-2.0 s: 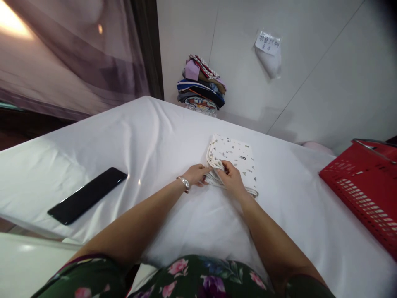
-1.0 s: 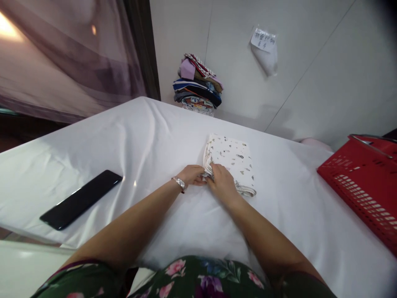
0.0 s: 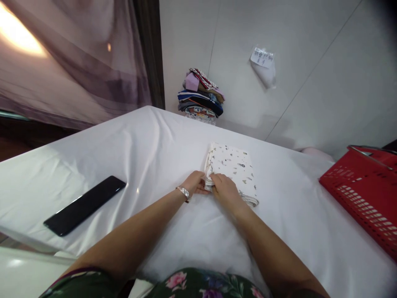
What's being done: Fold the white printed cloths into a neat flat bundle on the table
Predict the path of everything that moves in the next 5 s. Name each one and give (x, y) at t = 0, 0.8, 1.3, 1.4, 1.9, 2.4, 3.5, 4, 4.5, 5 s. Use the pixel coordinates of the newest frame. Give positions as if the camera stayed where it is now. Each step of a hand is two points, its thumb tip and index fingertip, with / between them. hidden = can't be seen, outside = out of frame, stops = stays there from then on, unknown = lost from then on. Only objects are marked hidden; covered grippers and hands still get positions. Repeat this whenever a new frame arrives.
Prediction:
folded white printed cloth bundle: (231, 173) (229, 170) (228, 173) (228, 172) (226, 171) (228, 170) (242, 188) (244, 189) (246, 188) (242, 189)
left hand: (210, 173)/(208, 176) (210, 182)/(204, 176) (207, 183)/(204, 177) (207, 183)/(204, 178) (206, 183)/(203, 177) (207, 182)/(203, 177) (219, 194)/(217, 195) (218, 158)/(212, 159) (230, 164)/(226, 155) (233, 167)/(225, 157)
right hand: (215, 187)/(209, 179) (245, 191)/(240, 182) (226, 165)/(227, 158) (225, 161)/(226, 155) unknown

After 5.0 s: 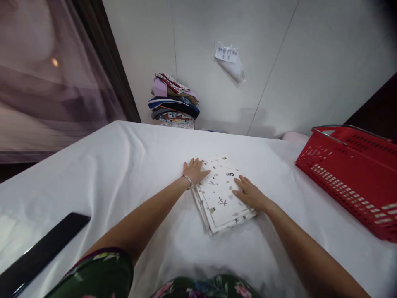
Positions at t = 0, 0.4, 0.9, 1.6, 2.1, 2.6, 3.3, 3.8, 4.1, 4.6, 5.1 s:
left hand: (211, 171)/(204, 162) (218, 182)/(211, 169) (218, 181)/(211, 169) (224, 230)/(228, 214) (225, 230)/(225, 220) (225, 224)/(224, 218) (224, 224)/(223, 221) (225, 228)/(224, 226) (226, 231)/(223, 230) (202, 203)/(203, 203) (201, 197)/(197, 193)
right hand: (234, 190)/(235, 178) (214, 168)/(216, 158) (229, 183)/(228, 173) (269, 211)/(262, 199) (266, 208)/(260, 200) (267, 205)/(261, 200) (269, 207)/(263, 203) (263, 216)/(256, 200) (253, 225)/(246, 206) (231, 230)/(224, 213) (207, 202)/(210, 204)

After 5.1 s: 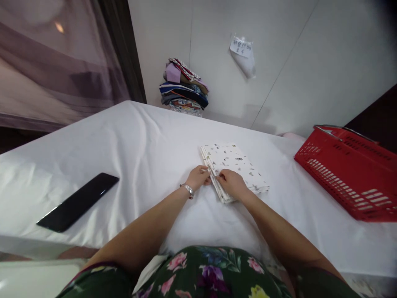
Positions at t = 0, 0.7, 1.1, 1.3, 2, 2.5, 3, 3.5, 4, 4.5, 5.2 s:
right hand: (218, 177)/(220, 179) (215, 178)/(215, 179) (208, 155)/(210, 157) (208, 154)/(207, 156) (205, 151)/(205, 154) (209, 154)/(208, 157) (205, 154)/(206, 156) (209, 158)/(209, 159) (211, 167)/(213, 166) (219, 178)/(215, 177) (219, 200)/(213, 188)

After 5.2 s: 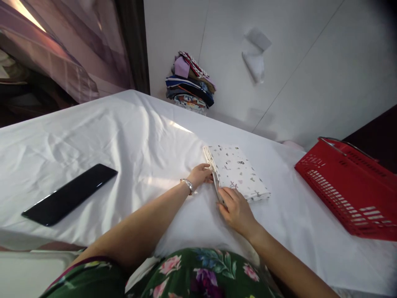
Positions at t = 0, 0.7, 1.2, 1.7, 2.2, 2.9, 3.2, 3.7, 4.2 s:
folded white printed cloth bundle: (235, 173) (235, 174) (239, 175) (231, 176) (230, 177) (232, 173) (234, 174) (235, 175) (240, 181)
left hand: (213, 171)/(211, 166) (214, 170)/(210, 166) (210, 145)/(204, 142) (213, 147)/(206, 144) (209, 146)/(204, 144) (223, 167)/(221, 158) (212, 164)/(206, 154) (217, 161)/(209, 157) (221, 164)/(210, 152)
right hand: (221, 204)/(216, 191) (238, 211)/(233, 194) (232, 221)/(226, 200) (258, 180)/(258, 173) (257, 182)/(256, 176) (247, 191)/(244, 179) (259, 179)/(256, 173) (252, 175)/(251, 171) (257, 182)/(259, 177)

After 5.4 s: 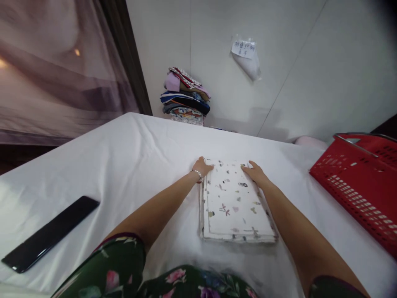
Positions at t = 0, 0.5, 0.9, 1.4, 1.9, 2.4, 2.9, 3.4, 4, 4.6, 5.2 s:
folded white printed cloth bundle: (234, 199) (232, 192) (232, 192) (228, 199) (226, 201) (225, 200) (224, 199) (225, 201) (224, 200) (226, 198) (226, 181)
left hand: (214, 168)/(204, 158) (211, 163)/(201, 153) (209, 174)/(203, 161) (206, 182)/(200, 168) (200, 197)/(200, 176) (198, 212)/(197, 195) (194, 236)/(201, 219) (201, 179)/(198, 171) (211, 162)/(201, 160) (211, 163)/(217, 150) (204, 144)/(205, 140)
right hand: (242, 166)/(249, 162) (239, 163)/(244, 157) (244, 178)/(249, 170) (246, 190)/(251, 180) (251, 213)/(255, 197) (257, 233)/(258, 212) (254, 247)/(252, 221) (252, 196)/(252, 185) (241, 166)/(248, 164) (244, 163)/(243, 151) (256, 148)/(257, 128)

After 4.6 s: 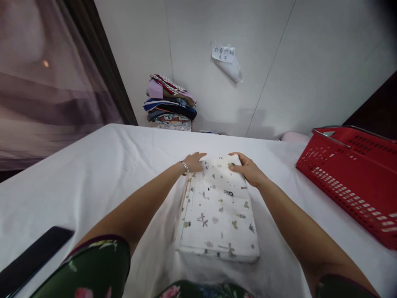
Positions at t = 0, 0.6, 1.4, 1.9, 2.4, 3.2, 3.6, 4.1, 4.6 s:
folded white printed cloth bundle: (218, 205) (215, 188) (210, 180) (211, 193) (211, 196) (209, 196) stops
left hand: (200, 170)/(206, 155) (190, 153)/(190, 147) (189, 205)/(196, 205) (191, 215)/(191, 209) (191, 196)/(186, 198) (189, 202)/(185, 207) (188, 204)/(185, 209) (192, 201)/(184, 208) (189, 200)/(184, 207)
right hand: (232, 168)/(230, 156) (241, 152)/(240, 132) (243, 210)/(230, 202) (247, 227)/(233, 218) (195, 166)/(196, 168) (189, 163)/(192, 165) (188, 166)/(190, 168) stops

